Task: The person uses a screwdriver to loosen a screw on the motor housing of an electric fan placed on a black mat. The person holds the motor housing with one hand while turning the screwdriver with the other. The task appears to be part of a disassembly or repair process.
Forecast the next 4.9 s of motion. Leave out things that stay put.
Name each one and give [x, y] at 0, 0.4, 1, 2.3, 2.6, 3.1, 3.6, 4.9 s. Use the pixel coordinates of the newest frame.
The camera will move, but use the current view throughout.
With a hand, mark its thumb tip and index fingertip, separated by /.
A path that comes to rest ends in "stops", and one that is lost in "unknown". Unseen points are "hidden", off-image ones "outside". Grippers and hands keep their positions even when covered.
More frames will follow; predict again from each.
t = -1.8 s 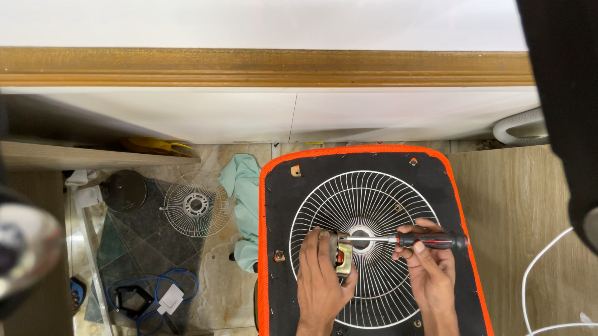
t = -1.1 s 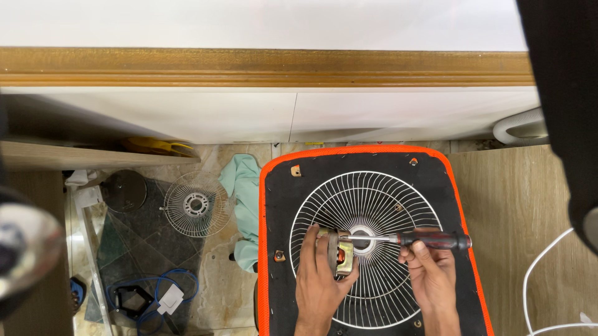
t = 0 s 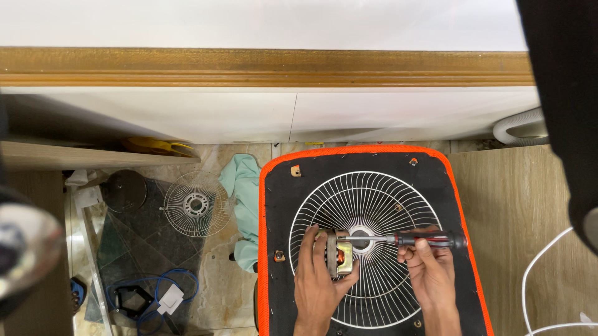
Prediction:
left hand: [356, 262]/[321, 236] [354, 263]/[321, 234] [350, 260]/[318, 233] [322, 239]/[324, 236] [324, 238]/[327, 236] [345, 251]/[325, 236] [337, 245]/[327, 237] [336, 244]/[331, 236]

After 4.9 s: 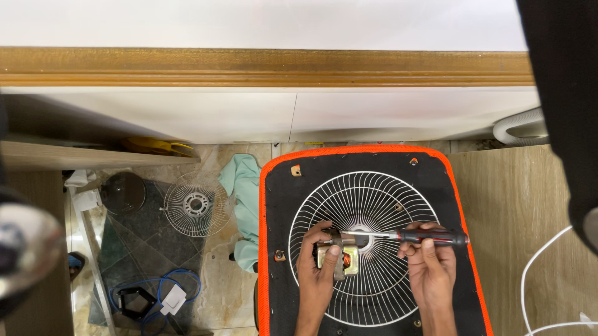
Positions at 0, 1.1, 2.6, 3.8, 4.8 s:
black and red screwdriver: [419, 237] [423, 240] [405, 231] [404, 231] [408, 235]
left hand: [336, 244]/[331, 237] [321, 243]/[320, 237] [332, 243]/[328, 236] [338, 245]/[325, 229] [338, 245]/[326, 229]
right hand: [427, 239]/[421, 227] [430, 237]/[422, 231] [404, 243]/[404, 226] stops

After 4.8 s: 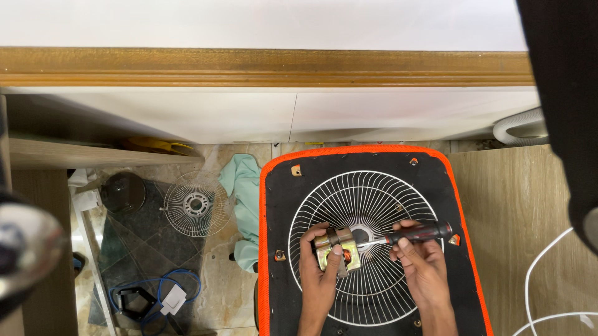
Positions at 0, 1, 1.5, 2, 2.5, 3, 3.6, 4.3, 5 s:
black and red screwdriver: [408, 235] [412, 230] [411, 235] [414, 238] [445, 246] [432, 241] [424, 239] [418, 233] [418, 235]
left hand: [339, 245]/[326, 229] [334, 246]/[327, 230] [332, 243]/[327, 230] [338, 245]/[326, 230] [336, 245]/[328, 228] [328, 245]/[330, 230] stops
right hand: [401, 241]/[402, 226] [403, 239]/[404, 222] [401, 237]/[404, 225] [409, 237]/[408, 230] [470, 252]/[445, 239] [449, 244]/[428, 234] [439, 238]/[419, 230] [423, 238]/[420, 222] [421, 237]/[420, 219]

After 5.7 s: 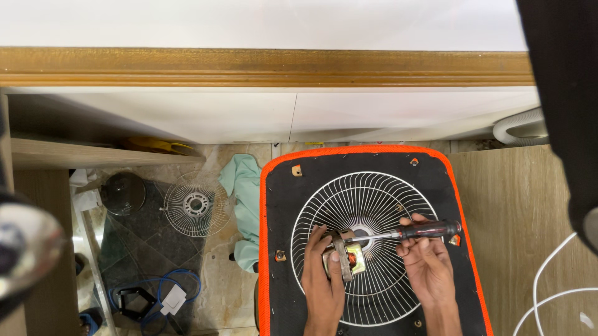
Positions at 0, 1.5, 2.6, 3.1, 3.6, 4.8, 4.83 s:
black and red screwdriver: [416, 231] [373, 217] [390, 218] [400, 223] [403, 220] [413, 224] [413, 224]
metal fan motor: [344, 257] [299, 251] [321, 251] [330, 249] [330, 248] [324, 244] [324, 244]
left hand: [331, 252]/[329, 238] [307, 243]/[285, 227] [323, 241]/[306, 233] [328, 240]/[315, 229] [326, 239]/[317, 230] [306, 233]/[308, 229] [306, 233]/[307, 229]
right hand: [423, 239]/[417, 219] [377, 222]/[372, 210] [395, 223]/[395, 204] [408, 227]/[406, 210] [409, 225]/[406, 208] [425, 223]/[413, 215] [425, 223]/[413, 214]

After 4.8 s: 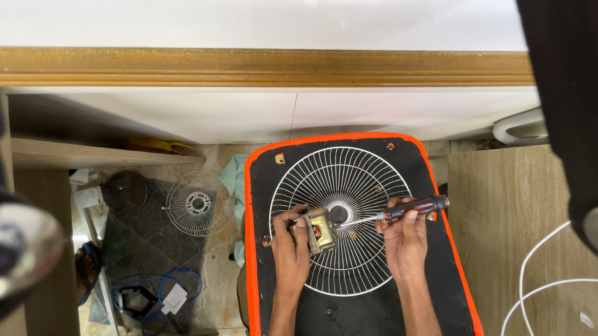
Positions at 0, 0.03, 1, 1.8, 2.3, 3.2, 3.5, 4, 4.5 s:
black and red screwdriver: [402, 211] [402, 211] [388, 207] [388, 208] [377, 201] [394, 207] [391, 215] [393, 214] [405, 225]
metal fan motor: [315, 231] [315, 231] [323, 231] [321, 230] [312, 230] [323, 235] [321, 240] [326, 241] [330, 247]
left hand: [298, 219]/[300, 217] [298, 220]/[300, 217] [316, 224]/[310, 214] [312, 223]/[307, 212] [302, 219]/[298, 214] [313, 222]/[305, 221] [311, 231]/[304, 226] [318, 234]/[309, 226] [319, 233]/[309, 228]
right hand: [413, 210]/[402, 202] [413, 210]/[402, 202] [390, 214]/[391, 199] [386, 214]/[384, 198] [376, 209]/[372, 197] [392, 217]/[392, 200] [385, 222]/[383, 207] [393, 227]/[392, 209] [403, 231]/[401, 217]

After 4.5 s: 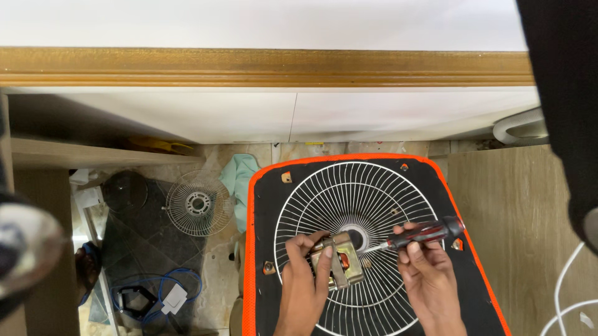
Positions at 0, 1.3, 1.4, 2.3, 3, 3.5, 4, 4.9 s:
black and red screwdriver: [413, 238] [423, 255] [424, 258] [414, 228] [412, 248] [415, 245] [397, 234] [407, 231]
metal fan motor: [336, 262] [342, 288] [341, 288] [340, 254] [338, 265] [336, 259] [325, 255] [336, 250]
left hand: [325, 248]/[315, 242] [327, 270]/[320, 266] [326, 268]/[321, 265] [331, 244]/[324, 241] [331, 258]/[322, 246] [330, 252]/[321, 242] [319, 249]/[310, 238] [331, 246]/[321, 235]
right hand: [412, 245]/[409, 229] [419, 255]/[410, 243] [418, 254]/[409, 244] [414, 235]/[408, 222] [406, 248]/[403, 233] [409, 244]/[404, 231] [389, 237]/[387, 222] [399, 240]/[400, 222]

